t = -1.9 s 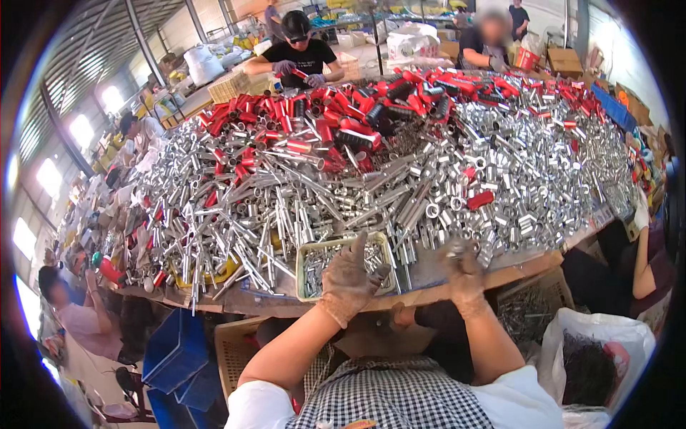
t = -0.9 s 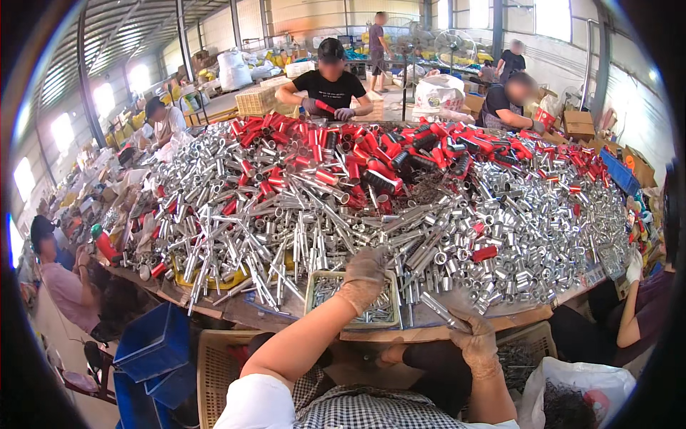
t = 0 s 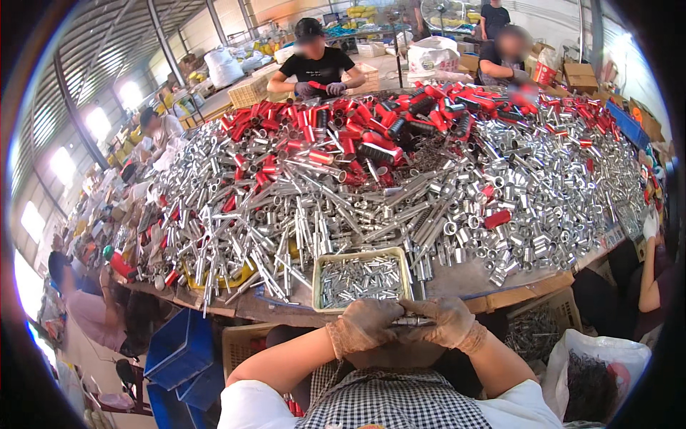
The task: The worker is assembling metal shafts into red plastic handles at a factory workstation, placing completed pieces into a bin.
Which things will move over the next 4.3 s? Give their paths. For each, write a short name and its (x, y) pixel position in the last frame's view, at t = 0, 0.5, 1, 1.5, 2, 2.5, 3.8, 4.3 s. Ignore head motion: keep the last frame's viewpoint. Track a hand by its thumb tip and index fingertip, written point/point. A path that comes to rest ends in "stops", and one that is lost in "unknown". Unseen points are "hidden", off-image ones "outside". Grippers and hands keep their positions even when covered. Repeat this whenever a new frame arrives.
silver metal barrel tube: (416, 321) (445, 275) (440, 286) (425, 334) (397, 345) (407, 339) (404, 342) (401, 348)
thin steel shaft: hidden (388, 196) (378, 267) (342, 314) hidden hidden hidden hidden
left hand: (401, 333)/(403, 312) (405, 208)/(399, 181) (362, 255)/(367, 251) (352, 291)/(358, 303) (362, 310)/(370, 327) (361, 310)/(364, 323) (381, 313)/(385, 324) (378, 324)/(381, 333)
right hand: (410, 336)/(408, 303) (441, 288)/(445, 271) (440, 298)/(444, 278) (435, 350)/(435, 325) (400, 365)/(411, 319) (413, 361)/(416, 317) (403, 360)/(408, 325) (400, 364)/(404, 333)

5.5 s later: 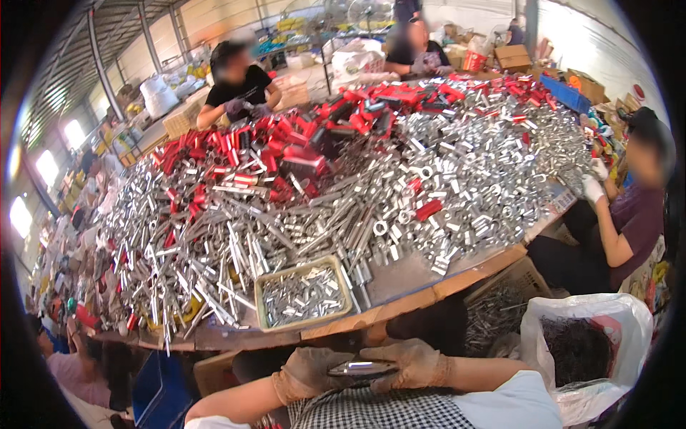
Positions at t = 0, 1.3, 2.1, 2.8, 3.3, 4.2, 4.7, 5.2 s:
silver metal barrel tube: (367, 369) (380, 331) (381, 343) (372, 355) (361, 356) (382, 267) stops
red cylindrical sleeve: hidden hidden hidden hidden hidden hidden (253, 191) (268, 183)
left hand: (353, 381)/(355, 353) (318, 293)/(324, 282) (362, 349)/(360, 337) (366, 370)/(369, 358) (355, 369)/(353, 346) (321, 299)/(305, 274) (327, 315)/(321, 302) (286, 201)/(277, 174)
right hand: (376, 386)/(368, 348) (386, 348)/(387, 323) (378, 359)/(380, 332) (376, 366)/(375, 334) (359, 369)/(358, 338) (381, 289)/(378, 269) (375, 281)/(380, 258) (374, 287)/(379, 263)

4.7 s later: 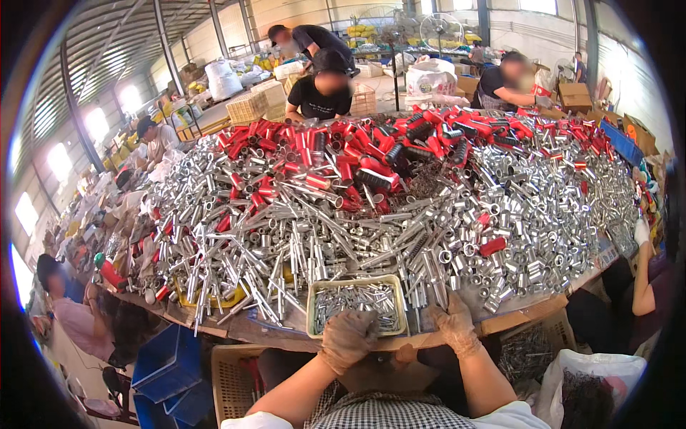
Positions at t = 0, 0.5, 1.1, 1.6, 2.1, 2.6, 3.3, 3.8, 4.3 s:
silver metal barrel tube: (439, 292) (435, 294) (435, 292) (395, 360) (378, 381) (370, 381) (319, 344) (342, 349) (321, 372)
red cylindrical sleeve: (326, 197) (340, 192) (325, 236) (361, 323) (333, 351) (345, 357) (305, 293) (336, 300) (322, 324)
left hand: (374, 332)/(371, 318) (355, 213)/(350, 185) (312, 229)/(328, 228) (362, 326)/(360, 294) (334, 363)/(333, 324) (348, 373)/(356, 337) (302, 305)/(325, 304) (350, 308)/(361, 311) (335, 334)/(342, 332)
right hand: (429, 308)/(437, 287) (426, 314)/(435, 291) (429, 307)/(435, 287) (397, 386)/(397, 356) (382, 404)/(375, 375) (374, 400)/(361, 367) (376, 321)/(372, 296) (419, 261)/(437, 223) (439, 254)/(443, 240)

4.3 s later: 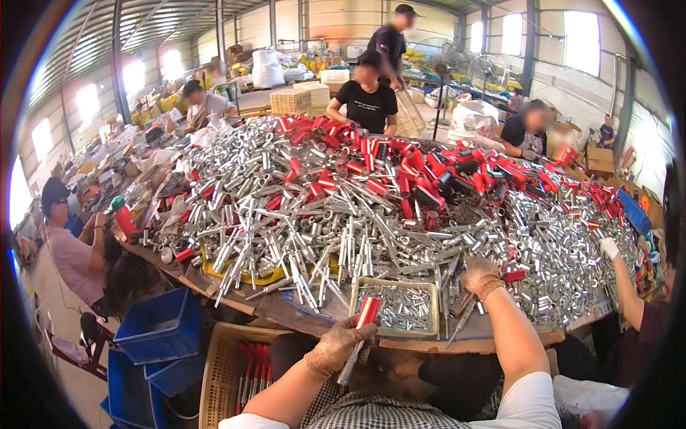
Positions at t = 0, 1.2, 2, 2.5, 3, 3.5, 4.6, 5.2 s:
silver metal barrel tube: (352, 361) (355, 384) (363, 385) hidden hidden hidden hidden hidden
red cylindrical sleeve: (369, 313) (384, 344) (392, 348) (387, 352) (385, 355) (387, 356) (387, 355) (396, 378)
dark coil spring: hidden hidden hidden hidden hidden hidden (469, 279) (428, 357)
left hand: (375, 326)/(378, 326) (391, 359)/(388, 352) (397, 364)/(394, 357) (393, 368)/(390, 361) (391, 370)/(387, 364) (395, 370)/(386, 363) (394, 371)/(387, 364) (400, 390)/(391, 380)
right hand: (464, 275)/(469, 264) (474, 263)/(473, 261) (467, 266)/(473, 276) (469, 267)/(476, 266) (459, 278)/(465, 274) (467, 275)/(467, 270) (466, 277)/(469, 270) (440, 357)/(435, 350)

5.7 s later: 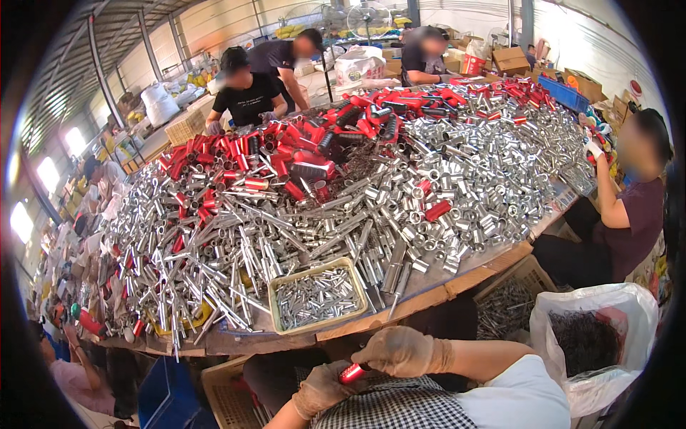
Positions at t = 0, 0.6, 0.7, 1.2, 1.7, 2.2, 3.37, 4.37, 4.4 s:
red cylindrical sleeve: (353, 372) (312, 333) (310, 319) (299, 299) (300, 310) hidden (298, 312) (361, 346) (361, 347)
red and black plastic pistol-grip handle: hidden hidden hidden hidden hidden hidden (388, 129) (401, 336) (401, 341)
left hand: (370, 384)/(361, 370) (335, 343)/(324, 337) (330, 330)/(320, 324) (323, 312)/(314, 308) (322, 320)/(314, 316) (317, 327)/(312, 324) (317, 322)/(311, 320) (361, 351)/(364, 337) (367, 356)/(371, 342)
right hand: (371, 361)/(359, 356) (388, 295)/(406, 256) (378, 295)/(394, 255) (368, 272)/(373, 238) (361, 248)/(363, 213) (358, 127)/(376, 103) (392, 136)/(395, 128) (397, 346)/(383, 329) (398, 355)/(384, 338)

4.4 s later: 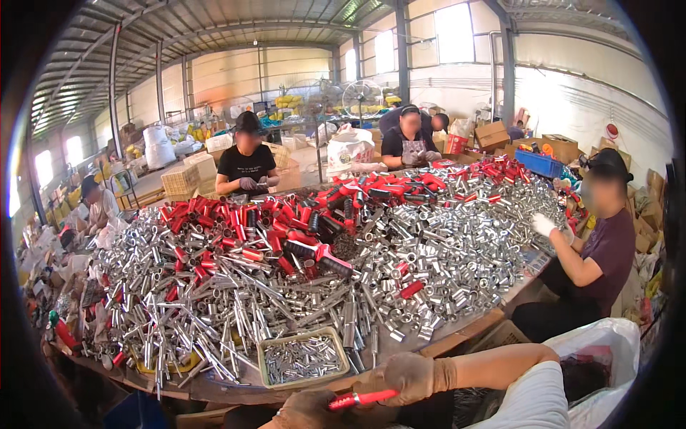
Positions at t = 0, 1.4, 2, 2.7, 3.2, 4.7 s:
silver metal barrel tube: hidden hidden (256, 388) (275, 405) (285, 412) (249, 399)
red cylindrical sleeve: (343, 402) outside (302, 402) (317, 404) (329, 415) (294, 417)
red and black plastic pistol-grip handle: (379, 396) (367, 391) (343, 417) (361, 404) (372, 417) (338, 427)
left hand: (348, 410)/(352, 399) outside (287, 392)/(282, 379) (313, 417)/(301, 403) (320, 424)/(307, 411) (273, 402)/(267, 382)
right hand: (377, 407)/(364, 394) (369, 427)/(353, 425) (327, 406)/(310, 418) (357, 423)/(345, 410) outside/(355, 420) outside/(315, 414)

